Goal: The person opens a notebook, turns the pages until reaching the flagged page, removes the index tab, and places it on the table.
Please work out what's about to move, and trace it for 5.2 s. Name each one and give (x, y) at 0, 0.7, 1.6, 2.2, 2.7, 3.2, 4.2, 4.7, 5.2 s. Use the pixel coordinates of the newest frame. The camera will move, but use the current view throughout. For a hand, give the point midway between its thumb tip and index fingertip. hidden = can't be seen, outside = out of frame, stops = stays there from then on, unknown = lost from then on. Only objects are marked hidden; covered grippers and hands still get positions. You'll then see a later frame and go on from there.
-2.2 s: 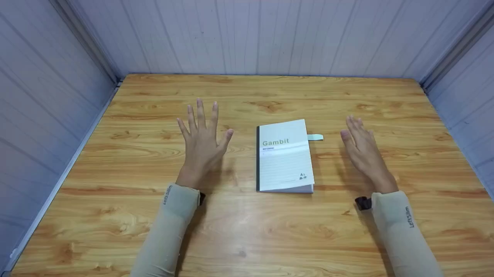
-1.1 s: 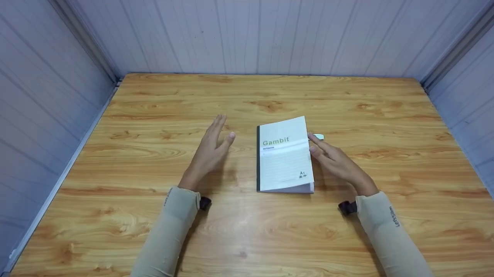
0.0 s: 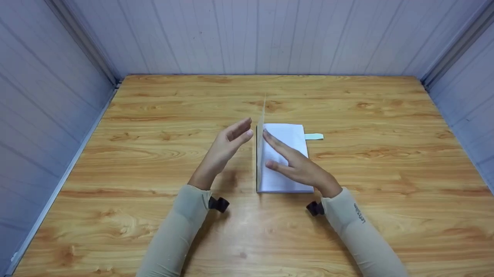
white Gambit notebook: (280, 156) (273, 156) (261, 156) stops
left hand: (249, 124) (240, 124) (229, 140) (222, 156) unknown
right hand: (263, 146) (255, 154) (284, 158) (293, 165) (296, 163) stops

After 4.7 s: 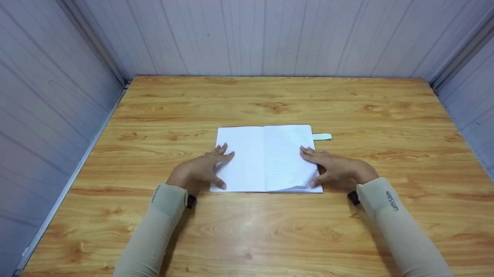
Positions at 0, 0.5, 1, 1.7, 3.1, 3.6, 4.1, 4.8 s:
left hand: (227, 168) (227, 168) (229, 166) (260, 160) (294, 177) (292, 176) (291, 175) (289, 168)

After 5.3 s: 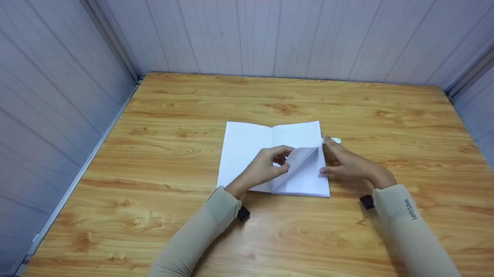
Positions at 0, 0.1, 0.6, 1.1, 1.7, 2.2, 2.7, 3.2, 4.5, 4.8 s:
left hand: (291, 158) (289, 155) (281, 146) (269, 144) (254, 143) (250, 146) (243, 148) (239, 161) unknown

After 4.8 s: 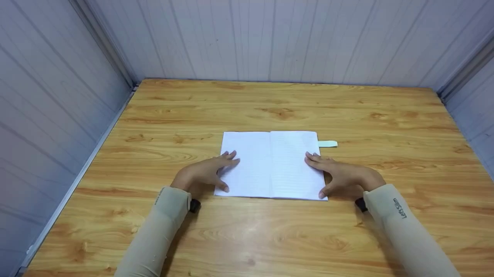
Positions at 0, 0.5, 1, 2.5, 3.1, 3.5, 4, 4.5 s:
left hand: (232, 172) (232, 172) (232, 173) (234, 171) (266, 165) (289, 173) (301, 184) (301, 186)

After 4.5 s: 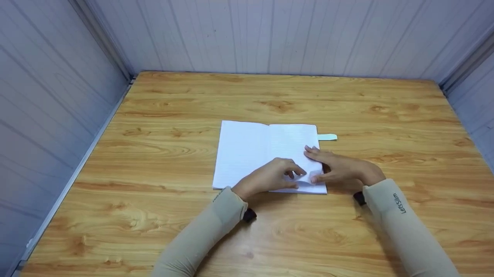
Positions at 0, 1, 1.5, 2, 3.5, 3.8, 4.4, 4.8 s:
left hand: (300, 180) (295, 169) (287, 156) (276, 144) (247, 142) (243, 148) (236, 165) (233, 168)
right hand: (306, 164) (311, 157) (315, 148) (312, 152) unknown

